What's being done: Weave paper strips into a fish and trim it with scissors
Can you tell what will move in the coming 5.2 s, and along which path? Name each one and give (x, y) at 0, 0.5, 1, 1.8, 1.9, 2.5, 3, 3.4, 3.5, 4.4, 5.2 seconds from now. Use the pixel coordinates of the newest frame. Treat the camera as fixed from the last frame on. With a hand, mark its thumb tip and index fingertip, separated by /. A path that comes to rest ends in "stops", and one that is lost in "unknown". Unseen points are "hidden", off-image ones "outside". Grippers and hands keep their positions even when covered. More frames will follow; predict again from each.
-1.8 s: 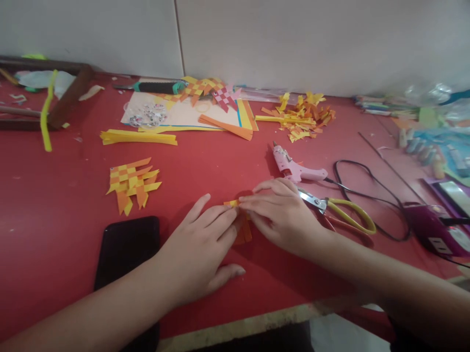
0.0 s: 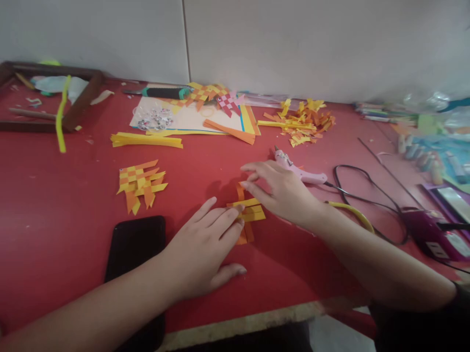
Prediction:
pink hot glue gun: (295, 170) (296, 175) (321, 190) (283, 199) (283, 198) (283, 201) (285, 201) (285, 201) (285, 201) (286, 202) (286, 206)
right hand: (244, 182)/(240, 172) (319, 180)/(301, 172) (317, 193)/(304, 193) (297, 202)/(307, 203) (297, 202)/(307, 204) (296, 205)/(307, 207) (297, 206)/(311, 209) (297, 206)/(309, 209) (296, 206)/(309, 209) (298, 205)/(310, 209) (299, 211)/(313, 213)

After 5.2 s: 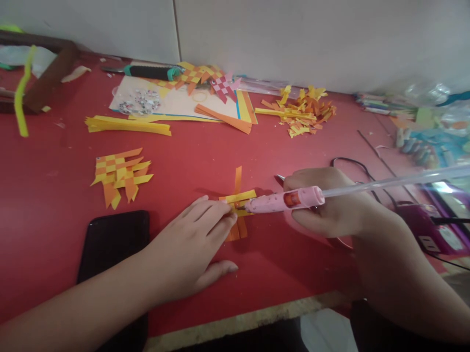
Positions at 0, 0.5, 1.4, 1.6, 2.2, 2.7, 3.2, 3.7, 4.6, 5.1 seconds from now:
pink hot glue gun: (283, 200) (286, 213) (297, 168) stops
left hand: (237, 262)/(236, 218) (238, 262)/(236, 220) (234, 261)/(236, 219) (235, 262)/(237, 220) (233, 261)/(237, 220) (232, 263)/(238, 225) stops
right hand: (296, 205)/(311, 208) (294, 215)/(313, 217) (328, 169)/(304, 165) (312, 179)/(295, 174) (268, 256)/(253, 254) (267, 255)/(252, 255) (267, 214)/(256, 205) (250, 199)/(238, 198) (250, 226)/(242, 227) (252, 229)/(244, 231)

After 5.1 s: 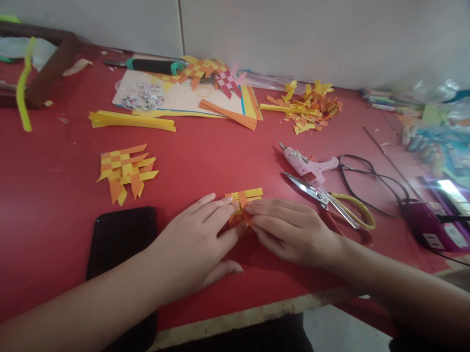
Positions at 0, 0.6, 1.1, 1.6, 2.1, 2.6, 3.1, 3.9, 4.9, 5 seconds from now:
orange and yellow woven paper strips: (242, 206) (242, 207) (244, 204) (246, 204) (243, 209) (243, 204) (239, 193) (240, 222) (240, 218) (239, 215)
left hand: (241, 265)/(244, 225) (242, 262)/(238, 229) (240, 252)/(243, 214) (247, 258)/(245, 210) (248, 265)/(242, 216) (248, 266)/(250, 223) (219, 209)/(226, 197) (241, 231)/(228, 198) (241, 212)/(234, 192) (240, 208)/(235, 190)
right hand: (258, 226)/(251, 228) (258, 228)/(250, 226) (257, 233)/(248, 229) (257, 249)/(249, 230) (267, 213)/(244, 204) (259, 210)/(243, 204) (259, 196)/(248, 189) (248, 211)/(253, 209) (248, 221)/(240, 220) (250, 219)/(240, 220)

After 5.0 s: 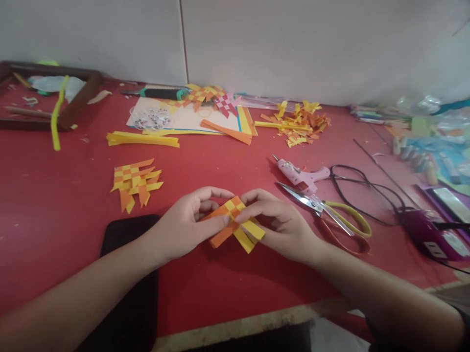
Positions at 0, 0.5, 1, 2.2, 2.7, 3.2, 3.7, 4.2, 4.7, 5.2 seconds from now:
orange and yellow woven paper strips: (235, 221) (233, 222) (231, 223) (237, 244) (229, 207) (223, 197) stops
pink hot glue gun: (298, 176) (298, 176) (298, 176) (298, 176) (296, 177) (292, 189) (284, 212) (284, 214) (283, 213) (303, 190)
left hand: (236, 215)/(232, 198) (235, 211)/(231, 197) (230, 204)/(227, 195) (241, 231)/(238, 201) (221, 197)/(217, 178) (219, 191)/(209, 179) (222, 195)/(213, 189) (221, 196)/(215, 191) (220, 196)/(216, 190) (215, 192)/(210, 177)
right hand: (245, 226)/(236, 225) (253, 231)/(237, 225) (255, 227)/(238, 212) (243, 224)/(245, 216) (312, 177)/(297, 172) unknown

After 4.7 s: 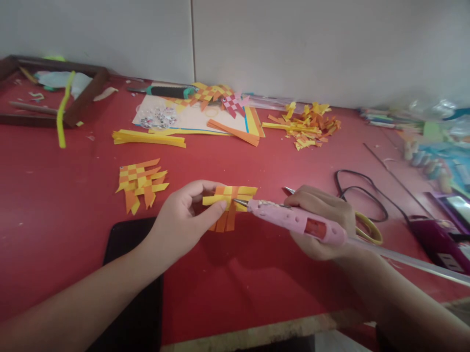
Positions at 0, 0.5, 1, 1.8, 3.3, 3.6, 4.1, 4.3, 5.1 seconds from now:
orange and yellow woven paper strips: (229, 204) (228, 202) (234, 208) (247, 222) (243, 241) (244, 234) (243, 213) (255, 216) (251, 226)
pink hot glue gun: (295, 221) (317, 198) (311, 178) stops
left hand: (229, 200)/(224, 193) (223, 196)/(217, 179) (228, 205)/(225, 189) (249, 227)/(243, 208) (253, 236)/(239, 212) (248, 225)/(232, 213) (240, 203)/(229, 192) (242, 214)/(226, 215) (253, 229)/(245, 234)
right hand: (292, 219)/(291, 218) (309, 202)/(304, 193) (340, 175)/(323, 158) (259, 223)/(267, 227) (254, 229)/(266, 216) (248, 244)/(252, 233) (248, 230)/(263, 238) (244, 238)/(264, 242) (256, 228)/(265, 232)

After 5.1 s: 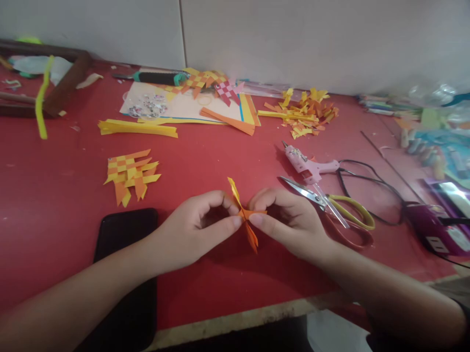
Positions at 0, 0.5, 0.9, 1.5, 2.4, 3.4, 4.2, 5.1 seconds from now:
orange and yellow woven paper strips: (244, 214) (240, 205) (237, 200) (238, 206) (247, 210) (245, 204) (246, 217) (231, 199)
left hand: (245, 217)/(238, 223) (242, 211)/(232, 215) (244, 212)/(229, 211) (241, 221)/(228, 210) (238, 213)/(228, 206) (238, 209)/(229, 218) (251, 234)/(234, 224) (232, 199)/(229, 206)
right hand: (249, 216)/(258, 220) (255, 216)/(248, 214) (242, 224)/(243, 226) (253, 213)/(262, 219) (260, 212)/(271, 210) (251, 218)/(256, 218) (246, 228)/(250, 210) (324, 169)/(308, 157)

